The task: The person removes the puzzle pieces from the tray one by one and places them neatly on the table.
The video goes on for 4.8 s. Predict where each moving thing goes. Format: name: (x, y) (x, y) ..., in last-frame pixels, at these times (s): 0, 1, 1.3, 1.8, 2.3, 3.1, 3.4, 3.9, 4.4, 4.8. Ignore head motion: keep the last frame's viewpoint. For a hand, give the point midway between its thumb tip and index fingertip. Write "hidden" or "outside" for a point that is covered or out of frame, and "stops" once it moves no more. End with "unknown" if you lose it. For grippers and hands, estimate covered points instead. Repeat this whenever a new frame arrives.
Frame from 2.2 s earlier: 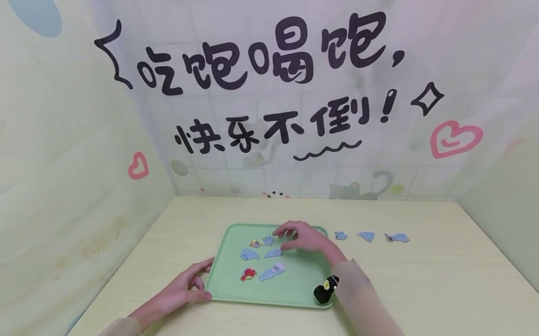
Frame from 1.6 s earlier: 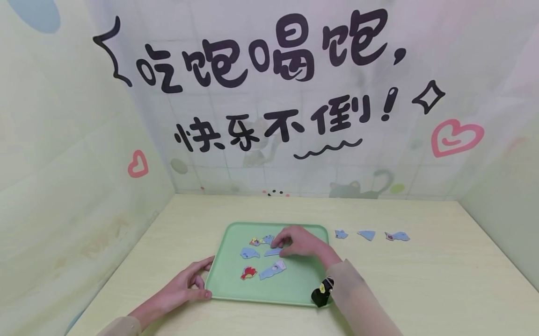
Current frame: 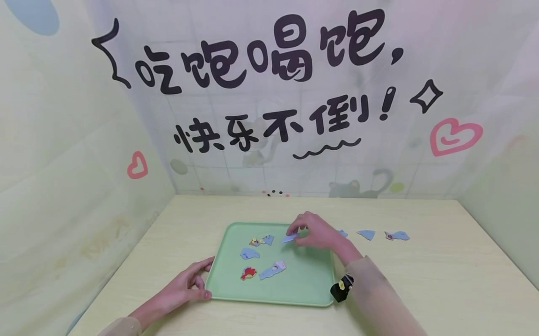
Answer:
small narrow blue puzzle piece: (290, 238) (343, 226) (360, 224) (384, 225) (405, 227) (419, 232) (421, 235) stops
right hand: (282, 238) (334, 225) (352, 223) (376, 224) (396, 227) (411, 232) stops

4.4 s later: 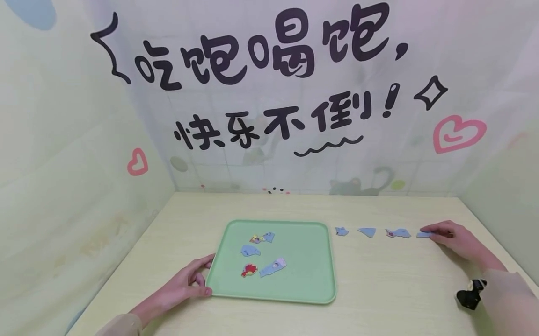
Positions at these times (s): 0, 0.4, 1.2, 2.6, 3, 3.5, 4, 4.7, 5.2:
right hand: (414, 233) (414, 233) (413, 233) (330, 204) (295, 210) (269, 232) (262, 253) (264, 266) (266, 265)

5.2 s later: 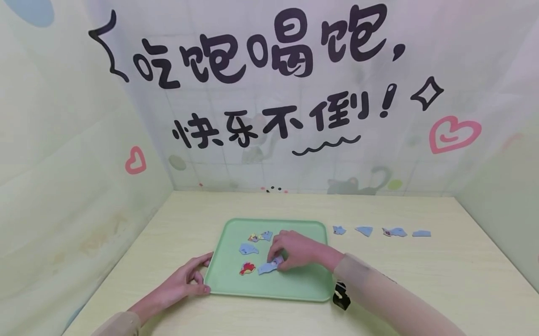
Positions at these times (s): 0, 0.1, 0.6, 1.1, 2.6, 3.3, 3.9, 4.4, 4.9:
long blue and lilac puzzle piece: (270, 265) (271, 264) (278, 256) (300, 241) (344, 251) (347, 257) stops
right hand: (264, 264) (265, 263) (272, 255) (294, 243) (338, 253) (339, 257) stops

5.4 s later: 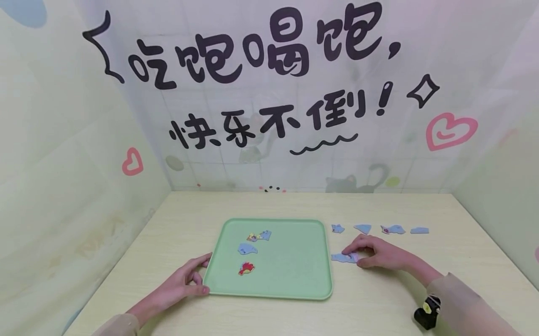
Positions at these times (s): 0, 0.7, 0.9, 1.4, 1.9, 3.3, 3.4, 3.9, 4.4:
blue puzzle piece with yellow cartoon: (259, 236) (259, 236) (259, 236) (259, 236) (259, 236) (273, 231) (277, 231) (298, 225) (327, 230)
right hand: (340, 256) (317, 236) (301, 233) (269, 230) (257, 231) (269, 233) (273, 232) (294, 228) (323, 233)

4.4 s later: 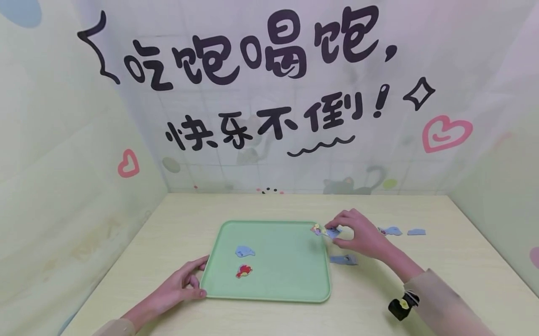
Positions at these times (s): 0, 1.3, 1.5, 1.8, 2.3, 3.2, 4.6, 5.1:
blue puzzle piece with yellow cartoon: (325, 231) (370, 250) (372, 252) (376, 257) stops
right hand: (321, 234) (364, 253) (367, 255) (370, 257) (371, 258) (370, 258) (362, 252) (318, 229)

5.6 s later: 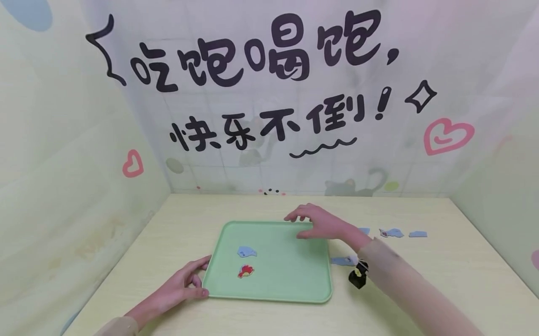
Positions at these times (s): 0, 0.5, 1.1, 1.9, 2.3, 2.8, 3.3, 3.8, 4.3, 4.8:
wide rounded blue puzzle piece: (246, 252) (246, 252) (246, 252) (246, 251) (249, 253) (255, 250) (270, 245) (287, 240) (307, 237) (332, 239)
right hand: (282, 227) (253, 232) (235, 243) (233, 253) (237, 255) (242, 251) (256, 247) (274, 241) (294, 238) (319, 241)

